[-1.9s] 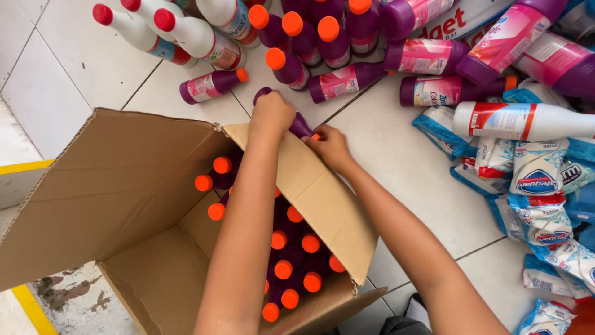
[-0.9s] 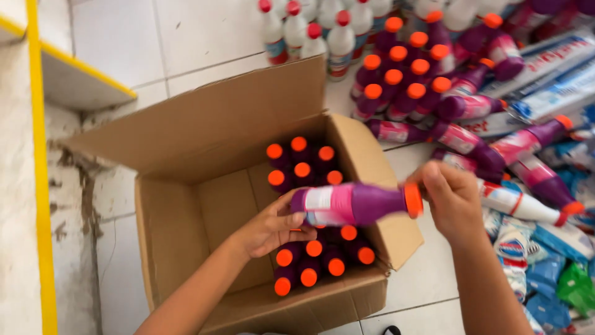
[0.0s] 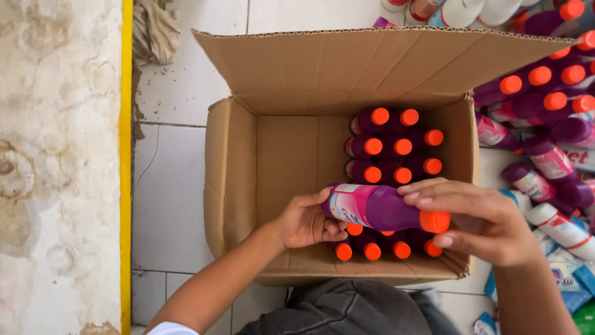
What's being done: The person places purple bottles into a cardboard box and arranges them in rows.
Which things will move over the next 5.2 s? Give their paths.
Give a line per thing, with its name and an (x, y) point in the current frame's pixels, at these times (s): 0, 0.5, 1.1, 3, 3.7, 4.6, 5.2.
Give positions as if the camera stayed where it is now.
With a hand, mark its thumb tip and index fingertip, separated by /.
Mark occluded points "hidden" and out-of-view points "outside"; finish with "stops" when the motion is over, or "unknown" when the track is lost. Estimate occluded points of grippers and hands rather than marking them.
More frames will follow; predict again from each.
purple bottle with orange cap: (381, 207) (336, 143) (358, 115) stops
purple bottle with orange cap: (384, 23) (384, 23) (384, 23) (570, 115) (348, 148) (369, 137) (369, 137)
purple bottle with orange cap: (491, 94) (491, 94) (491, 94) (491, 94) (491, 94) (504, 87) (532, 123)
left hand: (324, 190)/(345, 207) (314, 151)/(325, 152) (312, 127)/(313, 133) (402, 129)/(415, 145) (331, 135)/(345, 142) (513, 91)/(508, 94) (452, 119)/(456, 137)
right hand: (439, 243)/(424, 207) (345, 148)/(348, 124) (399, 118)/(403, 116) (577, 115)/(573, 105) (350, 145)/(357, 141) (509, 84)/(531, 77) (579, 118)/outside

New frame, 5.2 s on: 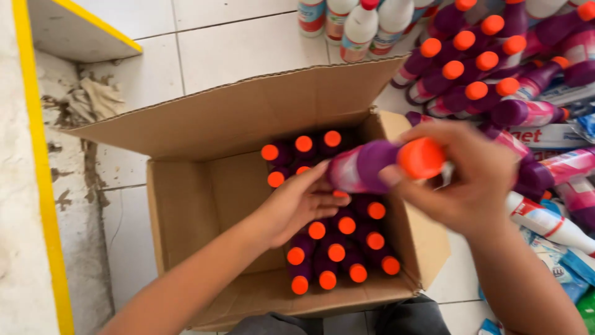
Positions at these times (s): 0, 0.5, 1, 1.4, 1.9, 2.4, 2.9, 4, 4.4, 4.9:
purple bottle with orange cap: (377, 166) (275, 203) (285, 201) stops
purple bottle with orange cap: (433, 83) (433, 83) (433, 83) (427, 78) (461, 77) (326, 184) (286, 242) (306, 217) stops
purple bottle with orange cap: (420, 120) (420, 120) (420, 120) (420, 120) (420, 120) (420, 120) (420, 120) (437, 120) (422, 115) (420, 123)
left hand: (320, 164)/(341, 175) (265, 202)/(283, 206) (252, 205)/(269, 211) (372, 136)/(386, 145) (401, 81)/(405, 89) (268, 194)/(291, 207) (273, 229)/(284, 234) (425, 99)/(404, 99) (420, 100)/(407, 107) (417, 110)/(398, 116)
right hand: (393, 166)/(416, 136) (270, 211)/(271, 196) (320, 172)/(322, 162) (430, 79)/(447, 51) (472, 72)/(500, 50) (352, 182)/(359, 149) (285, 254)/(274, 236) (462, 123)/(468, 126) (431, 114)/(427, 122) (453, 114)/(449, 123)

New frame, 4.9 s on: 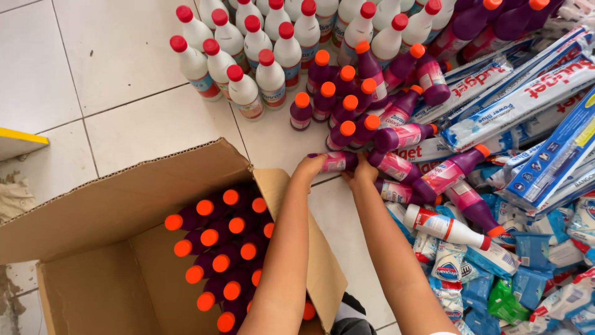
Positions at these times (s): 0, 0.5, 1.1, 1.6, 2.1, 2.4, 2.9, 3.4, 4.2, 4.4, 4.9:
purple bottle with orange cap: (337, 162) (326, 148) (155, 246) (167, 237) (181, 227) stops
purple bottle with orange cap: (449, 173) (449, 173) (449, 173) (449, 173) (449, 173) (449, 173) (387, 218) (440, 212) (171, 307) (183, 291) (185, 261)
left hand: (326, 153)/(315, 159) (265, 159)/(265, 139) (168, 250)/(177, 243) (171, 240)/(186, 233) (254, 307)/(269, 299) (429, 275)/(426, 270) (383, 232)/(372, 231) (371, 240)/(380, 223) (160, 294)/(181, 284) (161, 275)/(185, 265) (143, 286)/(154, 272)
right hand: (361, 151)/(362, 157) (365, 171)/(378, 164) (107, 282)/(102, 253) (151, 266)/(151, 256) outside (432, 224)/(435, 221) (401, 207)/(401, 205) (528, 223)/(524, 194) (154, 333)/(151, 303) (173, 302)/(170, 292) (316, 192)/(307, 189)

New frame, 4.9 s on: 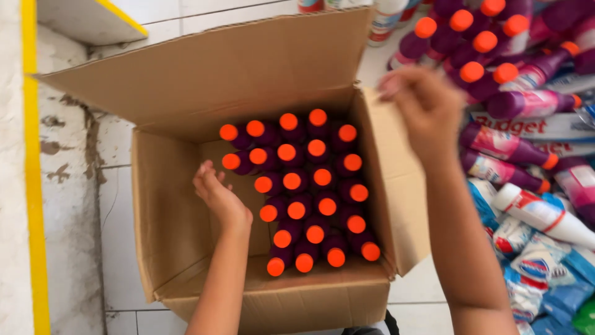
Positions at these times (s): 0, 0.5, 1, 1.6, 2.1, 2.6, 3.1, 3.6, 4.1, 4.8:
purple bottle with orange cap: (460, 80) (448, 67) (463, 90) (225, 196) (238, 186) (263, 187) stops
purple bottle with orange cap: (578, 184) (578, 184) (578, 184) (578, 184) (578, 184) (574, 182) (567, 193) (462, 191) (255, 215) (269, 212)
left hand: (209, 167)/(217, 162) (464, 79)/(455, 85) (430, 53)/(429, 59) (212, 178)/(233, 191) (221, 188)/(244, 195) (463, 210)/(441, 212) (548, 225)/(533, 220) (404, 162)/(409, 158) (218, 212)/(235, 211) (264, 229)/(273, 234)
right hand: (397, 87)/(389, 83) (459, 62)/(489, 39) outside (223, 208)/(216, 180) (250, 201)/(242, 184) (580, 170)/outside outside (540, 216)/(534, 194) (241, 219)/(247, 198) (365, 183)/(359, 169)

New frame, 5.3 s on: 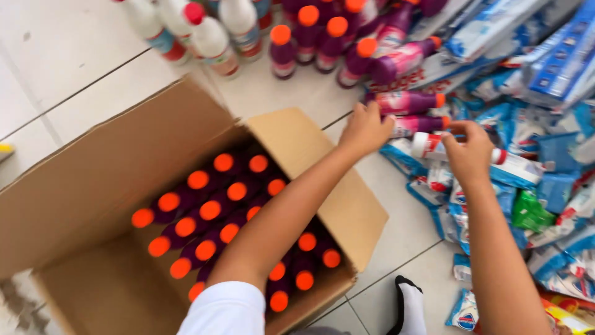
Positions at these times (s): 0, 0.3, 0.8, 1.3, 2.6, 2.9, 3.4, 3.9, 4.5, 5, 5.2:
purple bottle with orange cap: (406, 102) (403, 101) (436, 103) (263, 186) (239, 283) stops
purple bottle with orange cap: (416, 125) (416, 125) (416, 125) (416, 125) (416, 125) (413, 110) (407, 116) (410, 63) (190, 310) (220, 303) (235, 316)
left hand: (389, 118)/(373, 111) (374, 96)/(352, 100) (391, 89)/(387, 113) (176, 219)/(216, 218) (306, 161)/(308, 147) (393, 106)/(381, 107) (386, 103)/(376, 117) (344, 84)/(336, 82) (172, 315)/(194, 308) (226, 296)/(231, 310) (215, 293)/(207, 305)
right hand: (445, 133)/(451, 125) (438, 110)/(451, 95) (480, 92)/(493, 90) (301, 174)/(311, 139) (391, 105)/(392, 101) (441, 105)/(446, 101) (430, 117)/(443, 119) (465, 71)/(488, 65) outside/(167, 315) outside/(213, 333) (231, 277)/(220, 266)

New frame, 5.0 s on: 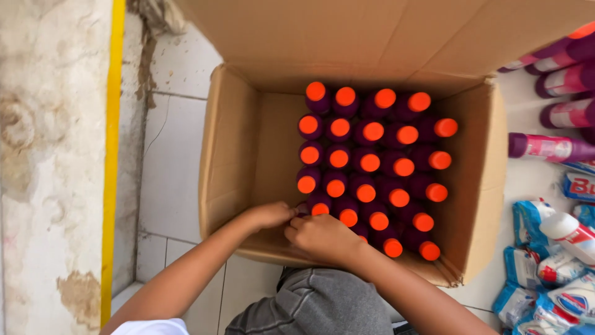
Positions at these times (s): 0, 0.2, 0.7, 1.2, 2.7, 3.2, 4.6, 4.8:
purple bottle with orange cap: (300, 216) (317, 239) stops
purple bottle with orange cap: (550, 148) (550, 148) (558, 140) (545, 148) (295, 99) hidden hidden hidden
purple bottle with orange cap: (569, 114) (569, 114) (569, 114) (569, 114) (569, 114) (569, 114) outside (428, 136)
left hand: (297, 212)/(291, 225) (335, 210)/(315, 213) (570, 126)/(539, 134) (587, 119)/(555, 138) (268, 102)/(289, 109) (567, 157)/(557, 159) outside/(572, 133) (362, 150)/(369, 150)
right hand: (296, 243)/(301, 238) (384, 211)/(382, 196) outside outside (318, 118)/(303, 98) outside outside (548, 146)/(581, 102)

